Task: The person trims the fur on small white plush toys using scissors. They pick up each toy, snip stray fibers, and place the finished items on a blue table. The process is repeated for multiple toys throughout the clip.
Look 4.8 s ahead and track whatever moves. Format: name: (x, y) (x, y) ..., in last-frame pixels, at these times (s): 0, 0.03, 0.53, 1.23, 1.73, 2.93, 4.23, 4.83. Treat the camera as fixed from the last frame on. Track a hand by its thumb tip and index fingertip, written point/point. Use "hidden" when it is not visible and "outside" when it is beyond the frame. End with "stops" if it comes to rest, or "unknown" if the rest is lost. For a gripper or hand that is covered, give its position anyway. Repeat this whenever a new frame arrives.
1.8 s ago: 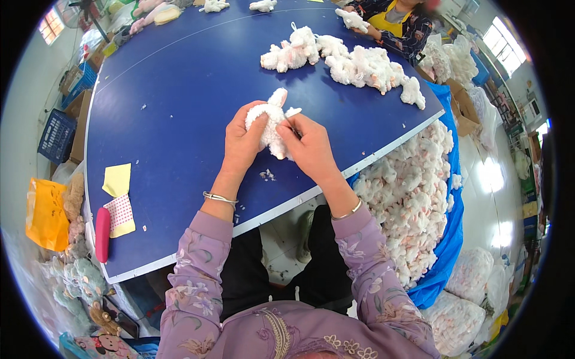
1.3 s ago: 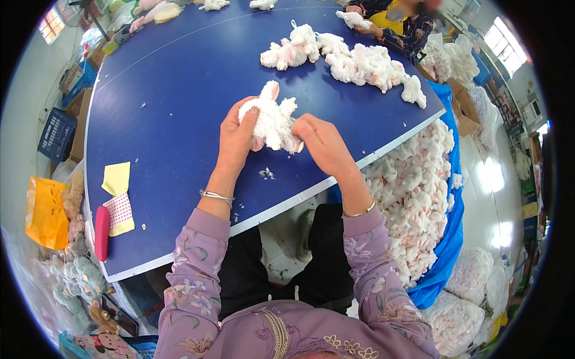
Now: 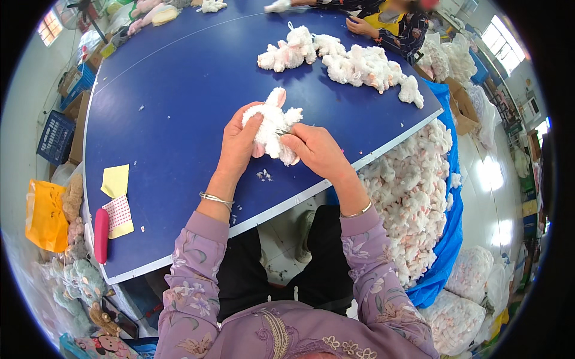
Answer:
white plush bunny toy: (278, 57) (278, 57) (278, 57) (278, 57) (274, 82) (267, 124) hidden hidden
white plush bunny toy: (300, 41) (300, 41) (300, 41) (300, 41) (300, 41) (300, 41) (300, 41) (279, 40)
small scissors with pink cord: (286, 133) (286, 133) (304, 94) (323, 54) hidden (319, 107) (320, 61) (304, 57)
left hand: (258, 114)/(263, 106) (259, 115)/(264, 106) (261, 115)/(267, 107) (270, 121)/(278, 121) (263, 118)/(269, 114) (239, 109)/(253, 106) (243, 105)/(269, 108) (256, 114)/(269, 114)
right hand: (284, 138)/(293, 144) (284, 138)/(292, 143) (300, 119)/(295, 120) (315, 54)/(313, 53) (285, 89)/(290, 78) (301, 103)/(299, 114) (312, 62)/(314, 58) (302, 62)/(305, 50)

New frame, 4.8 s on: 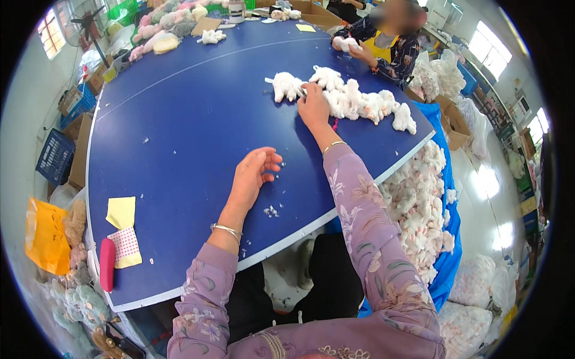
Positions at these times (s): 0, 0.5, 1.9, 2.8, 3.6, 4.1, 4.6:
white plush bunny toy: (287, 86) (274, 114) (257, 157) (255, 153) (252, 156) (466, 172) hidden
small scissors with pink cord: (304, 92) (289, 112) (282, 159) (274, 175) (272, 184) (453, 180) (213, 165)
left hand: (262, 152)/(273, 152) (268, 154)/(265, 143) (264, 154)/(266, 153) (258, 152)/(251, 143) (252, 150)/(248, 142) (263, 156)/(268, 160) (262, 156)/(262, 154)
right hand: (302, 97)/(304, 85) (287, 119)/(289, 109) (274, 161)/(278, 154) (264, 179)/(270, 170) (263, 184)/(275, 179) (435, 161)/(431, 162) (312, 160)/(319, 150)

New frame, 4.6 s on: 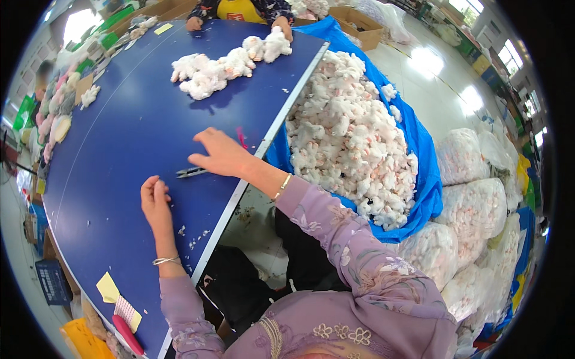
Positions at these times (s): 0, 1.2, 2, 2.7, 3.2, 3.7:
large blue plastic sack: (368, 144) (368, 144) (368, 144) (400, 94) (385, 113) (383, 137)
heap of white plush toys: (350, 136) (350, 136) (350, 136) (350, 136) (358, 122) (355, 133)
left hand: (158, 181)/(159, 178) (161, 209)/(155, 187) (250, 165)/(241, 137) (320, 87)/(312, 75) (326, 134)/(324, 124) (397, 107)/(394, 101)
right hand: (196, 156)/(200, 142) (210, 153)/(218, 151) (404, 175)/(404, 177) (407, 133)/(409, 131) (481, 124)/(481, 128) (492, 116)/(496, 123)

